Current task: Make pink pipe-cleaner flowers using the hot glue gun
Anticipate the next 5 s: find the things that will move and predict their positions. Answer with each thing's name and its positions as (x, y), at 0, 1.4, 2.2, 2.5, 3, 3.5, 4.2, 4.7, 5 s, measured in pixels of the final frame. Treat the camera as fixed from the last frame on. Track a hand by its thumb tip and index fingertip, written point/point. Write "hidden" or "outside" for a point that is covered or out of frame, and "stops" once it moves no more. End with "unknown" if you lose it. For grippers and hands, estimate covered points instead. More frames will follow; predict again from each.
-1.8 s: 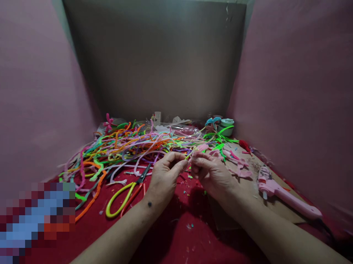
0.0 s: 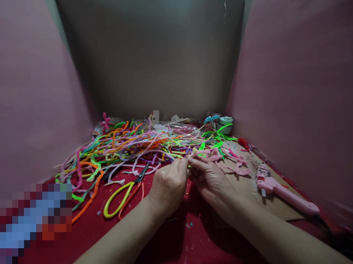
pink pipe-cleaner flower on wire stem: (190, 158) (193, 154) (179, 146) (180, 146) (179, 147) (184, 150) (193, 155) stops
pink pipe-cleaner petal: hidden hidden hidden (233, 152) (233, 145) (201, 157) (199, 157) (198, 159) (197, 160)
left hand: (187, 168)/(187, 170) (185, 166)/(188, 172) (180, 155)/(180, 161) (180, 156)/(180, 163) (181, 156)/(180, 162) (189, 159)/(193, 165) (195, 164)/(198, 176) stops
right hand: (189, 162)/(192, 158) (187, 159)/(190, 166) (242, 165)/(239, 167) (237, 168)/(235, 172) (233, 145)/(234, 145) (205, 170)/(198, 168) (203, 151)/(202, 145) (203, 158)/(199, 156) (198, 159)/(198, 162)

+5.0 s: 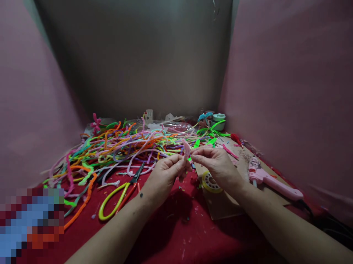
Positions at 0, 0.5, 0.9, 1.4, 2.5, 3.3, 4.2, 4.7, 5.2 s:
pink pipe-cleaner flower on wire stem: (186, 151) (180, 147) (178, 148) (166, 140) (151, 134) stops
pink hot glue gun: (268, 179) (268, 179) (267, 178) hidden (184, 147) (180, 148) (179, 150) (178, 150) (173, 154)
pink pipe-cleaner petal: (191, 157) (191, 150) (191, 147) hidden (160, 136) stops
left hand: (187, 160)/(191, 170) (181, 155)/(185, 164) (181, 154)/(185, 163) (169, 147)/(174, 155) (155, 140)/(158, 149) stops
right hand: (192, 156)/(192, 159) (230, 187)/(227, 192) (273, 185)/(266, 176) unknown

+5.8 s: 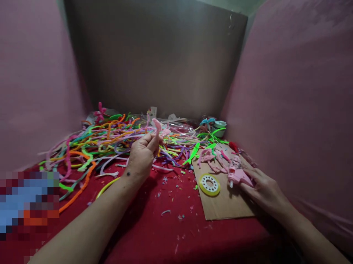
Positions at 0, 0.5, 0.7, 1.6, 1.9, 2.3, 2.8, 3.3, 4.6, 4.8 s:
pink pipe-cleaner flower on wire stem: (158, 129) (162, 132) (165, 132) (165, 132) (169, 137) (174, 141) (180, 145) (182, 145) (185, 149) (186, 149)
pink hot glue gun: (240, 175) (253, 178) (254, 178) (262, 180) stops
pink pipe-cleaner petal: (165, 133) (170, 135) (174, 136) (174, 137) (183, 141) (188, 143) (193, 136) (192, 137) (196, 144) (199, 146)
left hand: (162, 136)/(163, 144) (165, 138)/(167, 146) (169, 139)/(169, 148) (169, 140)/(170, 149) (175, 143)/(176, 152) (178, 146)/(180, 155) (182, 149)/(182, 162) (184, 151)/(182, 164) (188, 159)/(185, 172) (188, 160)/(187, 168)
right hand: (239, 180)/(238, 169) (255, 181)/(254, 179) (250, 175)/(246, 173) (218, 151)/(210, 150) (183, 148)/(177, 155) (183, 149)/(182, 149) (187, 144)/(186, 149) (186, 148)/(183, 146) (187, 158)/(186, 161) (188, 158)/(187, 162)

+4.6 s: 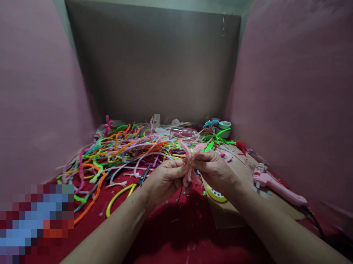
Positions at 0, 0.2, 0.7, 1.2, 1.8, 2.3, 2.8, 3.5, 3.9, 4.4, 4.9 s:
pink pipe-cleaner flower on wire stem: (188, 155) (189, 155) (191, 156) (190, 157) (191, 158) (197, 163) (168, 138) (169, 142) (170, 142) (170, 142) (186, 151)
pink pipe-cleaner petal: (199, 149) (202, 151) (203, 153) (199, 148) (198, 147) (201, 148) (174, 131) (175, 135) (176, 135) (178, 135) (195, 144)
pink pipe-cleaner petal: hidden hidden hidden hidden hidden hidden hidden hidden (222, 153) (207, 150) hidden
left hand: (191, 165)/(190, 178) (192, 166)/(191, 174) (194, 169)/(197, 170) (189, 161)/(190, 165) (188, 161)/(188, 166) (189, 161)/(189, 163) (173, 146)/(172, 152) (174, 148)/(172, 151) (175, 148)/(174, 152) (177, 150)/(176, 154) (189, 157)/(191, 161)
right hand: (191, 165)/(189, 167) (191, 164)/(191, 169) (193, 167)/(190, 170) (192, 161)/(193, 159) (190, 163)/(188, 162) (193, 164)/(194, 156) (183, 165)/(192, 179) unknown

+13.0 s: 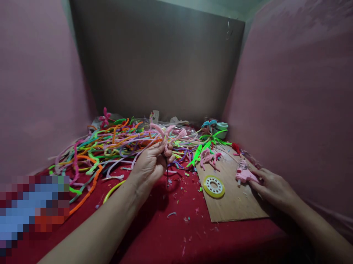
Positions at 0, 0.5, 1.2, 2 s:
pink pipe-cleaner flower on wire stem: (163, 136) (169, 137) (177, 140) (182, 140)
pink hot glue gun: (248, 176) (255, 179) stops
pink pipe-cleaner petal: (169, 130) (177, 130) (185, 132) (189, 132)
pink pipe-cleaner petal: (182, 133) (191, 135) (201, 135) (196, 136)
left hand: (168, 146)/(167, 143) (173, 148)/(172, 147) (180, 147)/(181, 153) (182, 148)/(183, 159)
right hand: (251, 178)/(246, 167) (207, 160)/(201, 160) (190, 144)/(188, 147) (186, 147)/(186, 151)

